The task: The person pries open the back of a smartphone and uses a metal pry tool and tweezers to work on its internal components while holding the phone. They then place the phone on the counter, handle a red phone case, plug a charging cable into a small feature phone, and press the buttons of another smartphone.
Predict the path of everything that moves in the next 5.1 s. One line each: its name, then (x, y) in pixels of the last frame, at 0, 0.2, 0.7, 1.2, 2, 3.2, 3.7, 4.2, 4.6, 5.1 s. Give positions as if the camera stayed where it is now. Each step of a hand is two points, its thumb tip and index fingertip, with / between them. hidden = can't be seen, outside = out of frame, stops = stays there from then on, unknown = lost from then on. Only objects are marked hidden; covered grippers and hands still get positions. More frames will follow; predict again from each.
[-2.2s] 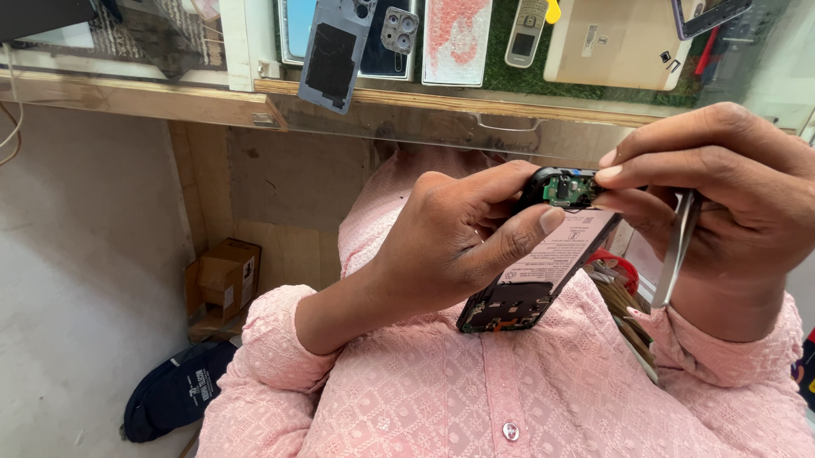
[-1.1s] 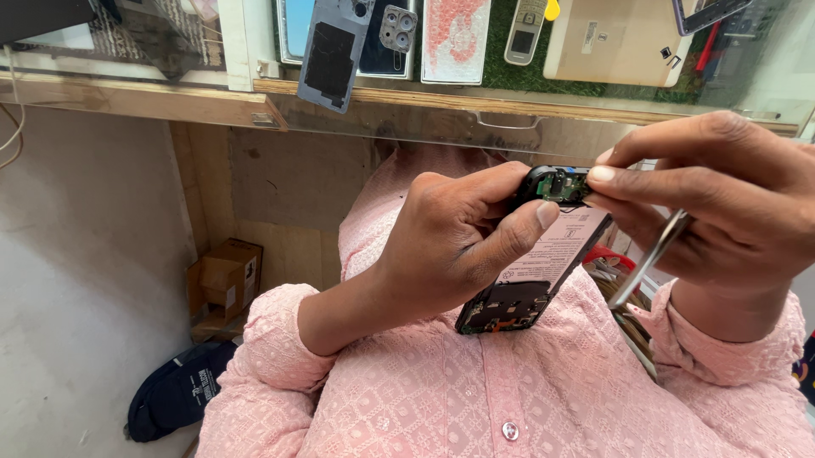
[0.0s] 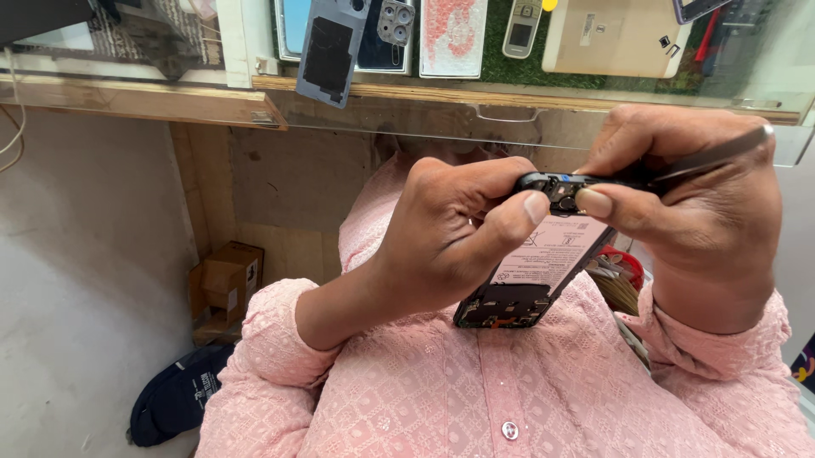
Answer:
opened black smartphone: (541, 253) (536, 254) (537, 275) (540, 254) (544, 235) (547, 257) (549, 268) (552, 274) (565, 285) (563, 290)
metal tweezers: (707, 159) (673, 179) (712, 190) (692, 151) (653, 225) (613, 281) (619, 299) (647, 290) (659, 314) (663, 336)
left hand: (539, 198)/(522, 227) (533, 194)/(527, 214) (517, 226)/(533, 230) (518, 216)/(537, 175) (515, 173)/(535, 166) (526, 191)/(505, 214) (531, 208)/(519, 232) (544, 217)/(532, 235) (570, 247)/(557, 237) (559, 242)/(554, 245)
right hand: (575, 197)/(586, 184) (571, 203)/(582, 188) (577, 203)/(591, 195) (580, 167)/(583, 167) (570, 168)/(592, 147) (580, 190)/(599, 188) (582, 203)/(604, 200) (596, 197)/(617, 189) (598, 217)/(626, 210) (598, 235)/(628, 219)

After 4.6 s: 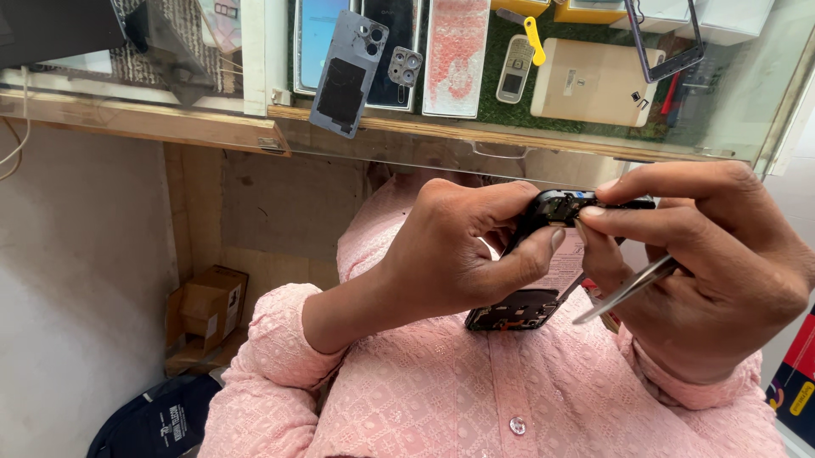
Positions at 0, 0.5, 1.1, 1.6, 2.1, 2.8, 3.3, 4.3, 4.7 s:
opened black smartphone: (553, 270) (551, 273) (555, 274) (565, 275) (574, 274) (578, 277) (580, 282) (569, 269) (568, 271)
metal tweezers: (629, 288) (634, 306) (677, 279) (691, 251) (715, 219) (727, 227) (728, 235) (740, 294) (742, 311)
left hand: (556, 237)/(545, 231) (547, 231)/(543, 236) (550, 229)/(537, 241) (561, 238)/(548, 244) (564, 239)/(542, 249) (568, 254)/(543, 256) (568, 262)/(540, 266) (559, 283)/(546, 286) (558, 284)/(539, 291)
right hand: (578, 213)/(599, 203) (578, 228)/(601, 211) (581, 224)/(613, 202) (584, 221)/(619, 204) (586, 216)/(615, 209) (589, 234)/(621, 220) (593, 241)/(628, 228) (584, 265)/(625, 251) (585, 266)/(625, 255)

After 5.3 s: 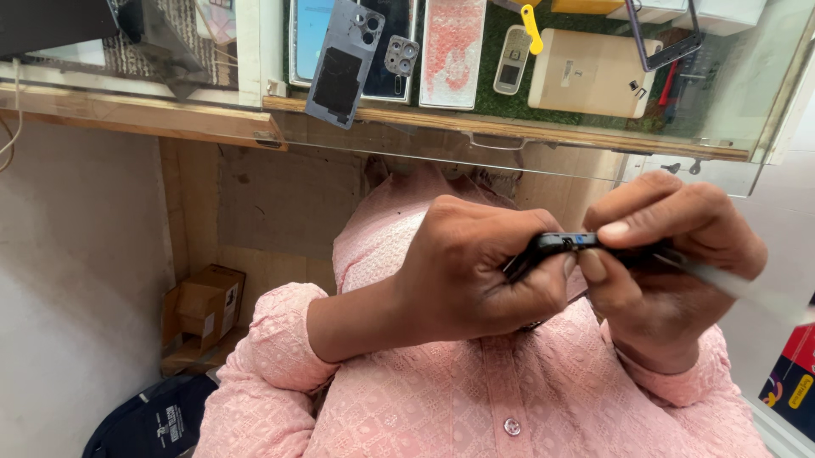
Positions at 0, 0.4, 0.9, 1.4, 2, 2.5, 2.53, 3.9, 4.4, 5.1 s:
opened black smartphone: (568, 249) (550, 271) (522, 249) (498, 225) (510, 198) (422, 141) (421, 141) (441, 259) (290, 317) (149, 335)
metal tweezers: (728, 282) (721, 238) (653, 189) (594, 127) (602, 104) (606, 93) (606, 96) (732, 218) hidden hidden
left hand: (558, 259)/(540, 268) (551, 238)/(539, 242) (507, 202)/(509, 213) (477, 168)/(490, 180) (494, 118)/(504, 141) (376, 57)/(397, 75) (374, 56)/(395, 76) (379, 215)/(403, 233) (226, 283)/(253, 301) (87, 323)/(125, 333)
right hand: (586, 243)/(623, 227) (594, 222)/(594, 201) (553, 183)/(553, 179) (509, 145)/(508, 147) (526, 110)/(519, 115) (599, 110)/(595, 94) (600, 113)/(600, 98) (559, 173)/(558, 177) (189, 446)/(167, 454) (129, 216)/(124, 204)

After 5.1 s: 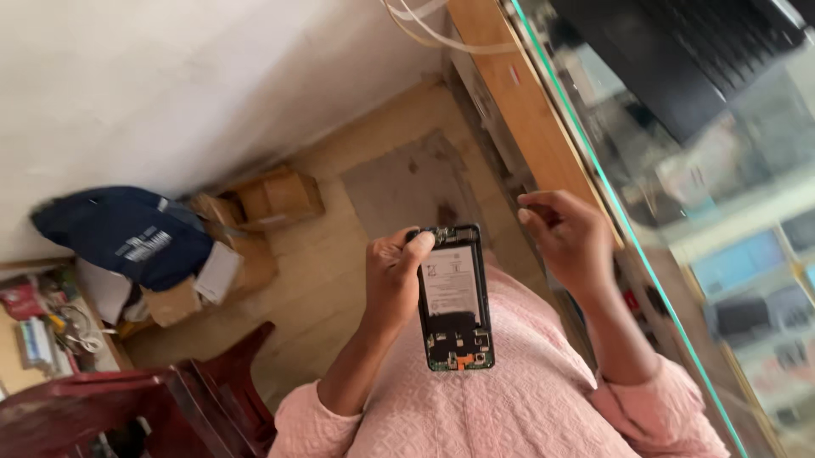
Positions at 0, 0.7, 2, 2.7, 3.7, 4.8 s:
opened black smartphone: (452, 298) (445, 120) (438, 42) (388, 61) (408, 58) (382, 66)
left hand: (427, 238)/(425, 267) (444, 49)/(428, 81) outside/(428, 29) (393, 8)/(369, 45) (418, 10)/(391, 43) (390, 16)/(360, 50)
right hand: (529, 214)/(530, 201) (455, 22)/(474, 13) outside outside outside/(479, 13) outside/(491, 1)

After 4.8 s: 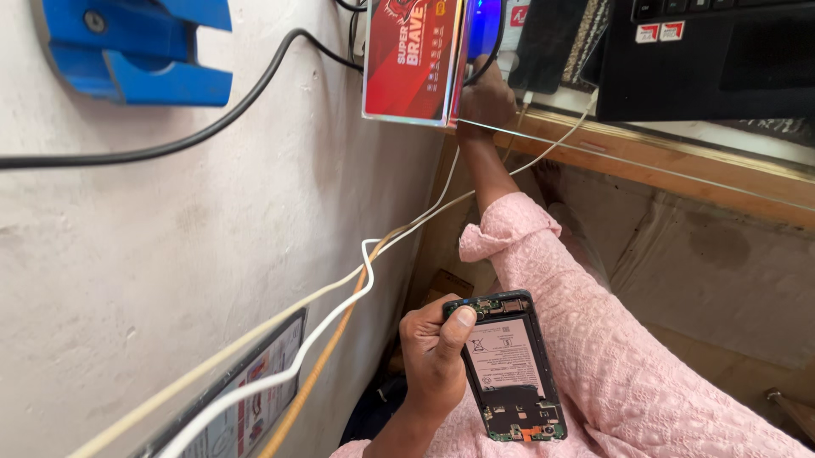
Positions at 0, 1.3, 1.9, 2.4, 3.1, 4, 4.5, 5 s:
opened black smartphone: (507, 365) (559, 421) outside (621, 424) (512, 376) (464, 394) (475, 392) (481, 381)
white charging cable: (325, 321) outside hidden outside (403, 227) (292, 301) stops
yellow-orange charging cable: (334, 341) (334, 341) (334, 341) (334, 341) (334, 341) (334, 341) (334, 341) (328, 278)
left hand: (466, 311)/(464, 346) (544, 361)/(536, 377) (752, 436)/(734, 433) (553, 380)/(566, 398) (472, 327)/(475, 349) (431, 348)/(429, 372) (447, 345)/(445, 369) (453, 334)/(450, 357)
right hand: (463, 45)/(472, 68) (729, 380)/(761, 351) outside (678, 234)/(655, 225) (544, 200)/(554, 178) (500, 20)/outside (506, 24)/outside (518, 80)/(543, 89)

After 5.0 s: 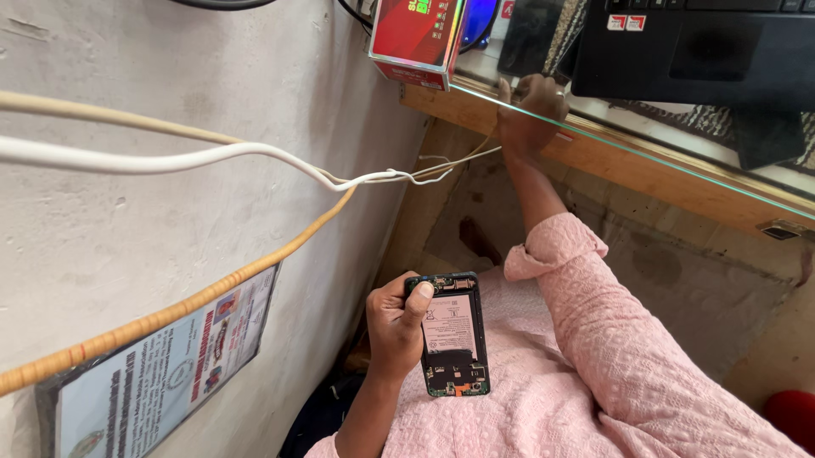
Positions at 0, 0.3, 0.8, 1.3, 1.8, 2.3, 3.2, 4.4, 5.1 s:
opened black smartphone: (450, 333) (447, 331) (440, 332) (457, 327) (489, 321) (550, 352) (632, 365) (609, 342) (616, 336)
yellow-orange charging cable: (306, 234) (312, 234) (312, 237) (329, 221) (303, 184) (362, 439) (521, 354) (450, 263) (425, 206)
left hand: (428, 285)/(421, 314) (425, 282)/(416, 311) (416, 284)/(412, 312) (431, 277)/(423, 304) (461, 268)/(457, 291) (518, 300)/(517, 317) (621, 311)/(609, 329) (597, 241)/(610, 265) (597, 230)/(599, 269)
right hand: (501, 76)/(521, 87) (507, 73)/(521, 84) (509, 69)/(522, 81) (496, 123)/(504, 123) (533, 134)/(539, 127) (617, 212)/(620, 180) (714, 350)/(690, 340) (634, 302)/(623, 296) (644, 306)/(645, 287)

